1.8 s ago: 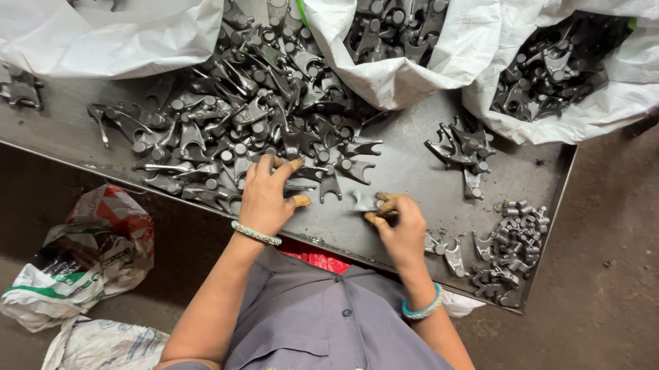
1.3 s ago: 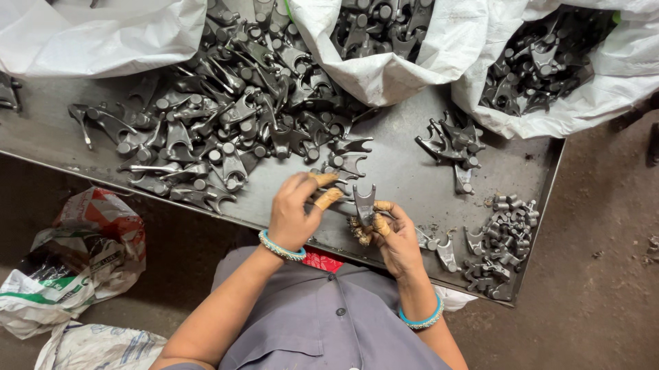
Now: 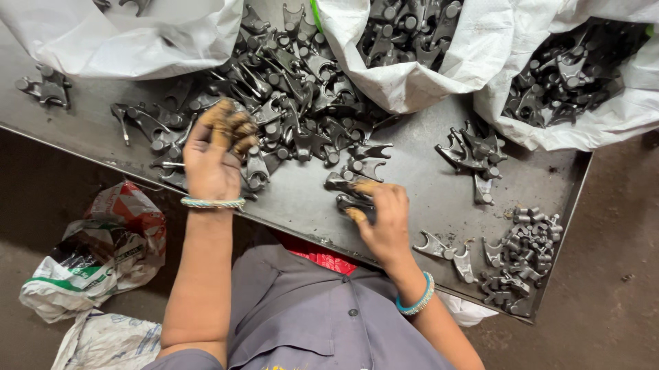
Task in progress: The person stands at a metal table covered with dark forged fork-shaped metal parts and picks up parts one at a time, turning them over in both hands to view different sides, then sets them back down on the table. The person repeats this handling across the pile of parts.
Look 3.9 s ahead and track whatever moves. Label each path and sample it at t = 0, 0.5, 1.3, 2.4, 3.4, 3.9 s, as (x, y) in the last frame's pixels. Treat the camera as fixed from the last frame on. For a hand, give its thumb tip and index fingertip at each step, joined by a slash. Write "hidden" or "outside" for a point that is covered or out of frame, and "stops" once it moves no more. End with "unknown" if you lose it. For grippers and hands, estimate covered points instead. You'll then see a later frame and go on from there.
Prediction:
forged metal fork: (353, 203) (354, 219) (375, 215) (298, 127) hidden hidden
forged metal fork: (342, 183) (345, 187) (360, 181) (359, 201) (388, 211) (389, 209)
left hand: (228, 123)/(229, 111) (331, 184)/(332, 165) (360, 207)/(359, 205) (279, 126)/(272, 125) (353, 191)/(351, 178) (367, 200)/(369, 197)
right hand: (353, 212)/(362, 189) (364, 238)/(361, 220) (394, 224)/(405, 203) (358, 221)/(368, 195) (411, 215)/(396, 209) (405, 206)/(393, 204)

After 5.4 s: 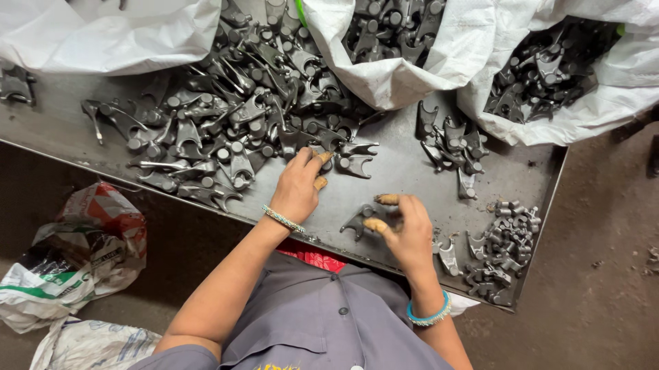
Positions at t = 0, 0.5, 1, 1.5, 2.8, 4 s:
forged metal fork: (355, 166) (355, 166) (355, 166) (355, 166) (363, 201) (397, 222)
forged metal fork: (358, 221) (370, 199) (370, 207) (340, 199) hidden hidden
forged metal fork: hidden (322, 178) (323, 173) hidden (326, 179) (335, 183)
left hand: (320, 179)/(326, 157) (329, 194)/(329, 175) (351, 197)/(354, 183) (331, 193)/(322, 189) (328, 192)/(332, 175) (332, 204)/(332, 193)
right hand: (367, 222)/(382, 201) (378, 211)/(380, 194) (382, 213)/(374, 202) (344, 213)/(366, 184) (367, 212)/(385, 197) (399, 237)/(415, 230)

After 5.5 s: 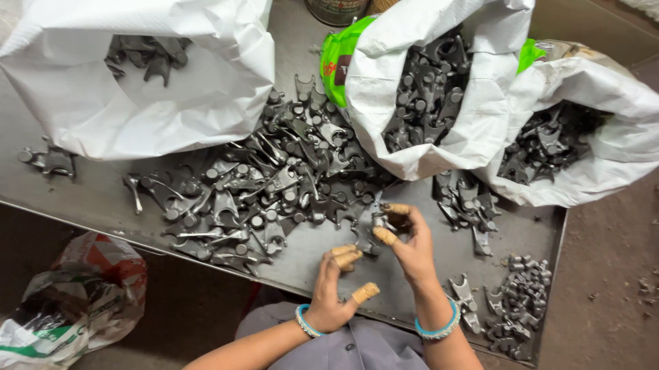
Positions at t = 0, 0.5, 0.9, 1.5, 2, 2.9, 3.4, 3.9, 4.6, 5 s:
forged metal fork: (364, 241) (364, 241) (364, 241) (364, 241) (364, 241) (382, 254) (374, 265) hidden hidden hidden
forged metal fork: (383, 219) (387, 253) (383, 263) (379, 257) (329, 241) hidden hidden hidden hidden hidden
bunch of forged metal forks: (214, 247) (214, 247) (214, 247) (214, 247) (214, 247) (214, 247) (214, 247) (214, 247) (254, 248) (348, 250)
left hand: (374, 288)/(356, 252) (371, 256)/(363, 249) (359, 248)/(363, 248) (359, 241)/(366, 238) (336, 233)/(325, 228) (359, 238)/(361, 223) (361, 250)/(359, 244) (221, 234)/(170, 188) (239, 267)/(217, 215) (327, 265)/(317, 222)
right hand: (375, 230)/(386, 209) (400, 246)/(396, 229) (389, 267)/(395, 239) (396, 257)/(391, 249) (373, 268)/(382, 254) (392, 253)/(383, 243) (388, 259)/(382, 250) (464, 202)/(483, 197) (278, 263)/(251, 240) (368, 253)/(350, 242)

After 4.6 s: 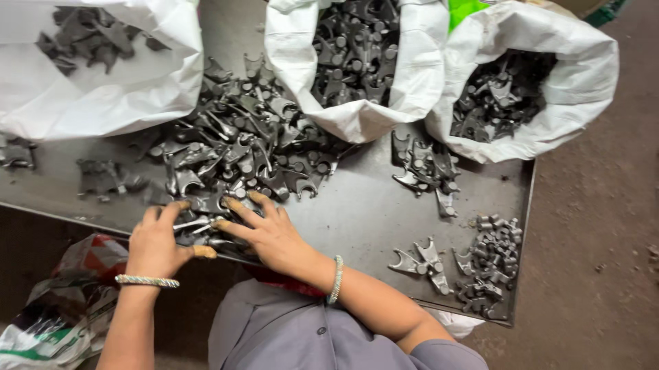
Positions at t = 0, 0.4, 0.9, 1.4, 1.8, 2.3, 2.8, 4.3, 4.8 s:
bunch of forged metal forks: (211, 224) (305, 220) (312, 228) (310, 229) (303, 221) stops
forged metal fork: hidden hidden hidden hidden hidden (333, 249) (341, 247) (323, 217) (322, 219)
left hand: (212, 251)/(187, 202) (302, 244)/(287, 202) (311, 242)/(288, 212) (324, 240)/(309, 219) (347, 230)/(334, 195) (325, 234)/(321, 221) (331, 241)/(333, 234) (305, 226)/(303, 219) (308, 233)/(309, 222)
right hand: (250, 245)/(219, 222) (340, 228)/(318, 218) (433, 179)/(454, 161) (446, 168)/(462, 154) (394, 213)/(400, 202) (349, 263)/(355, 240) (356, 254)/(362, 239) (335, 234)/(351, 209) (334, 223)/(338, 210)

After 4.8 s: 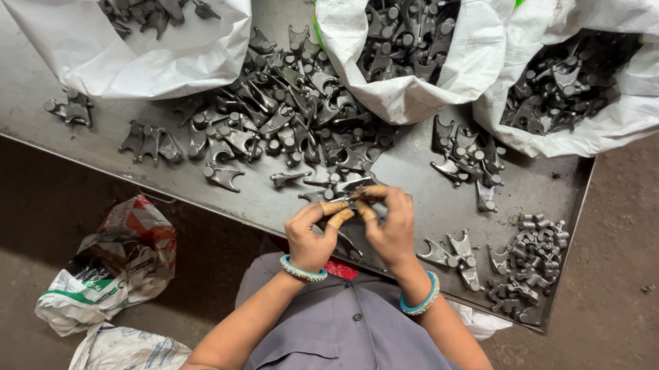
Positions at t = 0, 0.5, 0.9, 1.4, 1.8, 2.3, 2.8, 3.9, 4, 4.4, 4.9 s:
bunch of forged metal forks: (336, 189) (336, 189) (336, 189) (336, 189) (336, 189) (336, 189) (343, 192) (335, 171) stops
forged metal fork: (352, 201) (361, 213) (375, 218) (377, 220) (487, 153) hidden hidden hidden hidden hidden hidden
forged metal fork: hidden hidden hidden hidden (385, 223) (385, 223) (375, 222) (369, 215) (368, 217) (363, 229) (364, 228)
left hand: (337, 214)/(339, 203) (342, 209)/(343, 199) (358, 239)/(357, 232) (361, 242)/(356, 232) (346, 238)/(321, 185) (345, 243)/(331, 184) (349, 218)/(337, 173) (354, 210)/(355, 211) (352, 210)/(354, 210) stops
right hand: (364, 207)/(370, 194) (373, 232)/(385, 198) (381, 227)/(393, 202) (384, 230)/(392, 206) (487, 161)/(504, 159) (435, 159)/(434, 137) (378, 238)/(385, 212) (391, 222)/(384, 205) (391, 220)/(384, 208) (379, 242)/(384, 223) (375, 243)/(388, 221)

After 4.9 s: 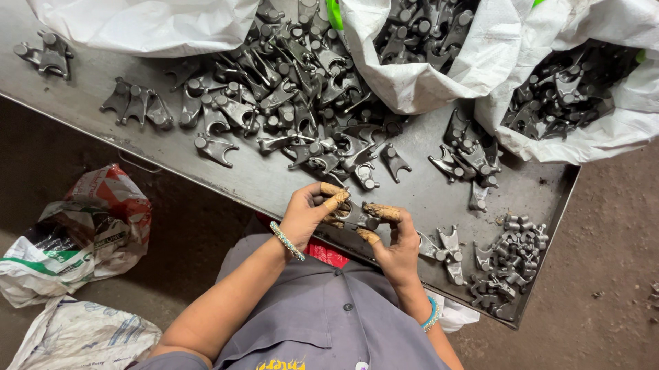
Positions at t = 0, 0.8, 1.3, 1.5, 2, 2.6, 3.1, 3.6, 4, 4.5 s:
forged metal fork: (355, 217) (483, 165) hidden hidden hidden hidden hidden hidden hidden hidden
forged metal fork: (364, 176) (364, 176) (366, 178) (372, 186) (379, 207) (366, 212) (363, 213) (433, 226) (444, 236) (444, 236)
forged metal fork: (394, 161) (394, 161) (394, 161) (394, 161) (394, 161) (394, 161) (394, 161) (394, 161) (393, 162) (377, 202)
forged metal fork: hidden (333, 181) (333, 182) (330, 189) (335, 191) hidden hidden (326, 186) (322, 190) (333, 193)
left hand: (341, 197)/(343, 194) (333, 194)/(329, 186) (310, 191)/(322, 180) (319, 194)/(325, 184) (348, 204)/(350, 182) (354, 215)/(351, 206) (351, 218)/(349, 208) (331, 194)/(325, 187) (334, 195)/(326, 183) (337, 192)/(340, 182)
right hand: (363, 232)/(378, 211) (467, 166)/(484, 162) (359, 190)/(373, 171) (373, 199)/(391, 182) (381, 224)/(399, 207) (387, 212)/(375, 210) (378, 224)/(373, 216) (427, 242)/(443, 234) (382, 178)/(396, 155) (377, 216)/(393, 198)

